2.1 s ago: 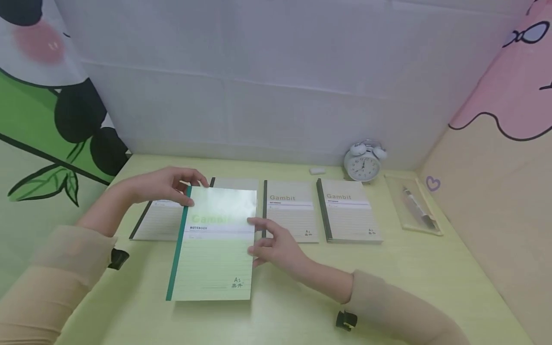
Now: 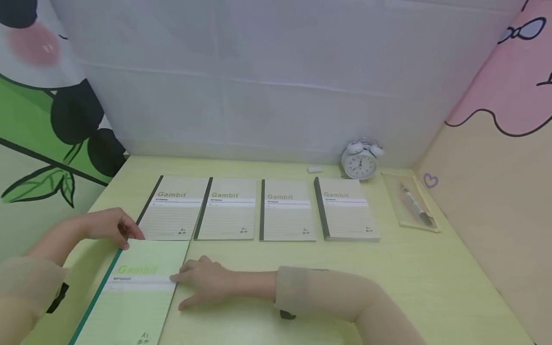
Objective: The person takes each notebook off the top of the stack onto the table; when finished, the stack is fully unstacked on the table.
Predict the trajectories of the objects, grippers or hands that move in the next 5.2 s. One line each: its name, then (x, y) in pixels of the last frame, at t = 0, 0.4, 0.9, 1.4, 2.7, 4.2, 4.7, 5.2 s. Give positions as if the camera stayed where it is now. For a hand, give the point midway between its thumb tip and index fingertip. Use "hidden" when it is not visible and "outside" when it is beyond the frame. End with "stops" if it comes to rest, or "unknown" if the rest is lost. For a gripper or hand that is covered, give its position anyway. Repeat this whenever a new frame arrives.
green Gambit notebook: (136, 292) (134, 295) (103, 287) stops
left hand: (133, 243) (128, 246) (134, 238) (153, 222) (268, 196) (313, 204) (314, 203) (317, 200)
right hand: (169, 291) (170, 293) (180, 284) (209, 258) (339, 189) (351, 205) (352, 204) (357, 197)

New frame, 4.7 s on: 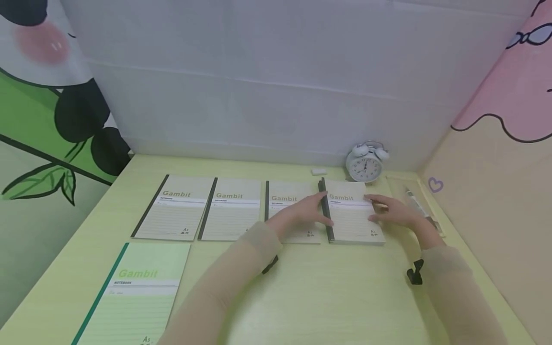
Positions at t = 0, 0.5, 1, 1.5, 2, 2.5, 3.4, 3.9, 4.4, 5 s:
beige Gambit notebook: (353, 211) (354, 207) (353, 198) (346, 190) (333, 183) (315, 185) (275, 203) (251, 233) (240, 266) (228, 290)
left hand: (322, 205) (325, 201) (318, 191) (311, 179) (298, 171) (282, 174) (243, 187) (222, 215) (214, 240) (204, 259)
right hand: (359, 206) (364, 199) (365, 190) (360, 182) (351, 173) (335, 175) (300, 196) (274, 222) (259, 249) (248, 269)

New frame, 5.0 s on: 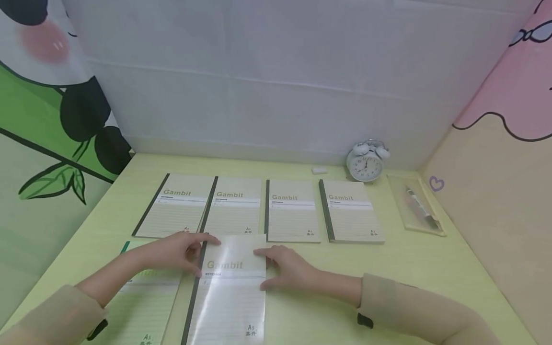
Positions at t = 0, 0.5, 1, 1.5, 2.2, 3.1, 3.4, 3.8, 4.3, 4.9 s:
beige Gambit notebook: (229, 287) (220, 293) (219, 293) (224, 298) stops
left hand: (205, 258) (199, 264) (201, 260) (214, 241) (260, 213) (304, 191) (315, 191) (320, 198) (320, 205) (320, 206)
right hand: (250, 268) (242, 274) (242, 272) (256, 259) (305, 223) (356, 191) (358, 191) (358, 198) (359, 204) (359, 204)

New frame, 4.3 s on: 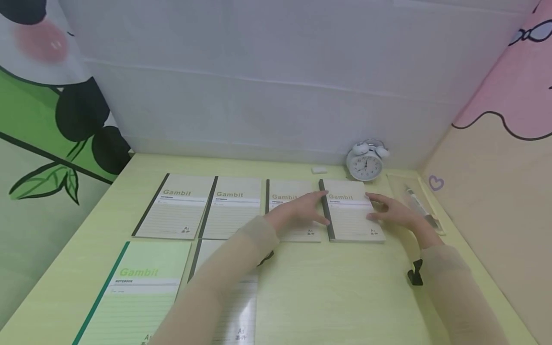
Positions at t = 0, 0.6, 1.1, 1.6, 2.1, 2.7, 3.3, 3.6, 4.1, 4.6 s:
beige Gambit notebook: (351, 210) (353, 210) (352, 204) (348, 198) (342, 193) (336, 192) (324, 210) (318, 226) (303, 256) (300, 284)
left hand: (320, 205) (320, 206) (324, 199) (318, 190) (314, 185) (305, 179) (291, 191) (285, 207) (274, 235) (269, 259)
right hand: (359, 204) (359, 203) (364, 196) (363, 189) (360, 182) (356, 180) (343, 196) (337, 209) (321, 234) (315, 256)

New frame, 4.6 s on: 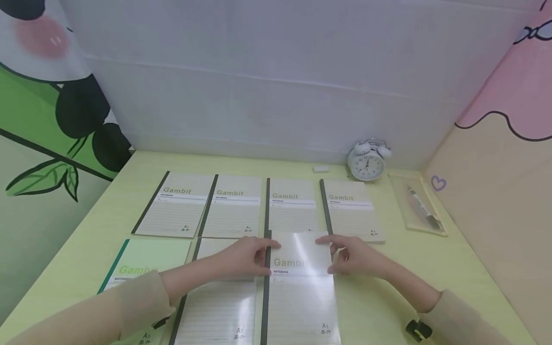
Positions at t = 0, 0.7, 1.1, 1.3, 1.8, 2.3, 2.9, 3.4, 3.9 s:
left hand: (269, 258) (267, 266) (268, 262) (271, 254) (292, 215) (316, 187) (325, 193) (325, 198) (321, 203)
right hand: (315, 256) (310, 264) (312, 263) (316, 256) (344, 211) (373, 180) (372, 188) (367, 201) (362, 205)

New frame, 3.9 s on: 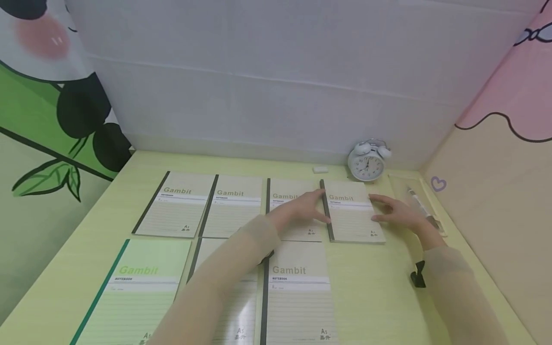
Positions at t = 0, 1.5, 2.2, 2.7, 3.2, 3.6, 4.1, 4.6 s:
beige Gambit notebook: (352, 211) (360, 204) (369, 211) (371, 239) (374, 263) (375, 284) (373, 290) (373, 293)
left hand: (320, 203) (326, 195) (332, 196) (336, 216) (336, 239) (327, 256) (320, 260) (318, 259)
right hand: (361, 206) (373, 190) (384, 195) (388, 218) (388, 236) (383, 251) (380, 259) (376, 264)

